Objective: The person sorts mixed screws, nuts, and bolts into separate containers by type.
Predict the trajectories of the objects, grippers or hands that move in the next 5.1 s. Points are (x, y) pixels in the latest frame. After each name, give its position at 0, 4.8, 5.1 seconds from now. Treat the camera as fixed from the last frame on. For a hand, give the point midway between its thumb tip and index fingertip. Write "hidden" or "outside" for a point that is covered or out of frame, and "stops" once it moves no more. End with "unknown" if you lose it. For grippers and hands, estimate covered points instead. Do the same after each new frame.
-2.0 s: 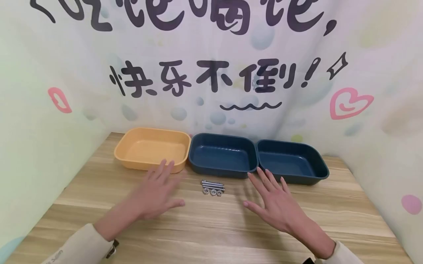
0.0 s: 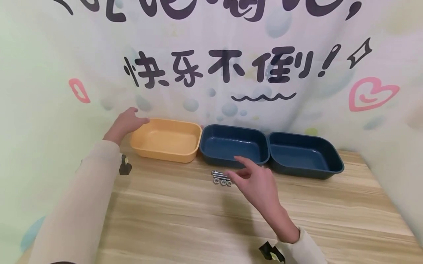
silver hex nut: (216, 181) (188, 142) (185, 138)
left hand: (143, 115) (138, 129) (137, 129)
right hand: (229, 165) (186, 143) (183, 140)

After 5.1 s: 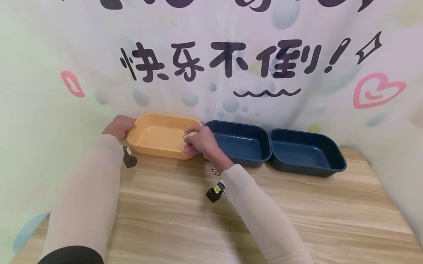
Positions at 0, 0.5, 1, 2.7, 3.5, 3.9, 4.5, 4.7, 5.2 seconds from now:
right hand: (183, 137) (182, 134) (183, 133) (214, 163) (220, 175) (221, 180) stops

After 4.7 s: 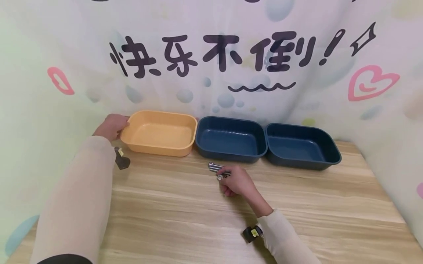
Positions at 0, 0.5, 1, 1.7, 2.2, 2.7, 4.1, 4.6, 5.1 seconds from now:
silver hex nut: (219, 177) (219, 177) (220, 175) (207, 159) (195, 151) (187, 146) hidden hidden hidden
right hand: (218, 179) (217, 179) (217, 177) (204, 161) (191, 153) (185, 146) (181, 134) (183, 137) (183, 137)

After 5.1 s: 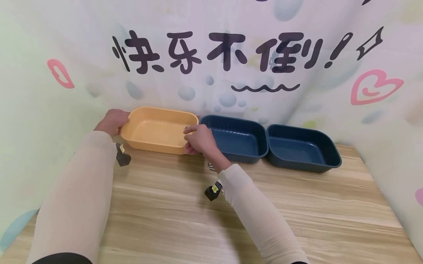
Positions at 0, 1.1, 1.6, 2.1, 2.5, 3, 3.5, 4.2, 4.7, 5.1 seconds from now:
right hand: (184, 135) (198, 142) (203, 147) (213, 149) (220, 156) (225, 168) (226, 176) (225, 178) (225, 178) (224, 172)

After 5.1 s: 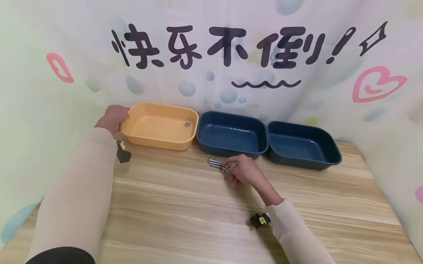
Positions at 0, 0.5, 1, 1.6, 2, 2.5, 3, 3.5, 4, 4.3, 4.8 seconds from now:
silver hex nut: (227, 166) (220, 159) (207, 151) (199, 145) (191, 140) (186, 136) (185, 132) (184, 130) (183, 137) (181, 142) (181, 142)
right hand: (224, 169) (218, 160) (205, 152) (197, 147) (189, 142) (184, 138) (184, 133) (183, 131) (186, 128) (189, 130) (191, 129)

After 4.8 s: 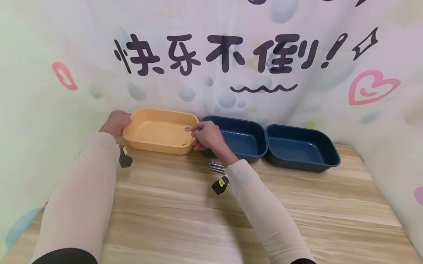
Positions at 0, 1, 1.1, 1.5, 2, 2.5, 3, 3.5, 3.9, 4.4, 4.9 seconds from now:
right hand: (191, 133) (195, 134) (196, 135) (199, 139) (203, 147) (209, 152) (214, 161) (214, 165) (215, 165) (214, 169) (214, 170)

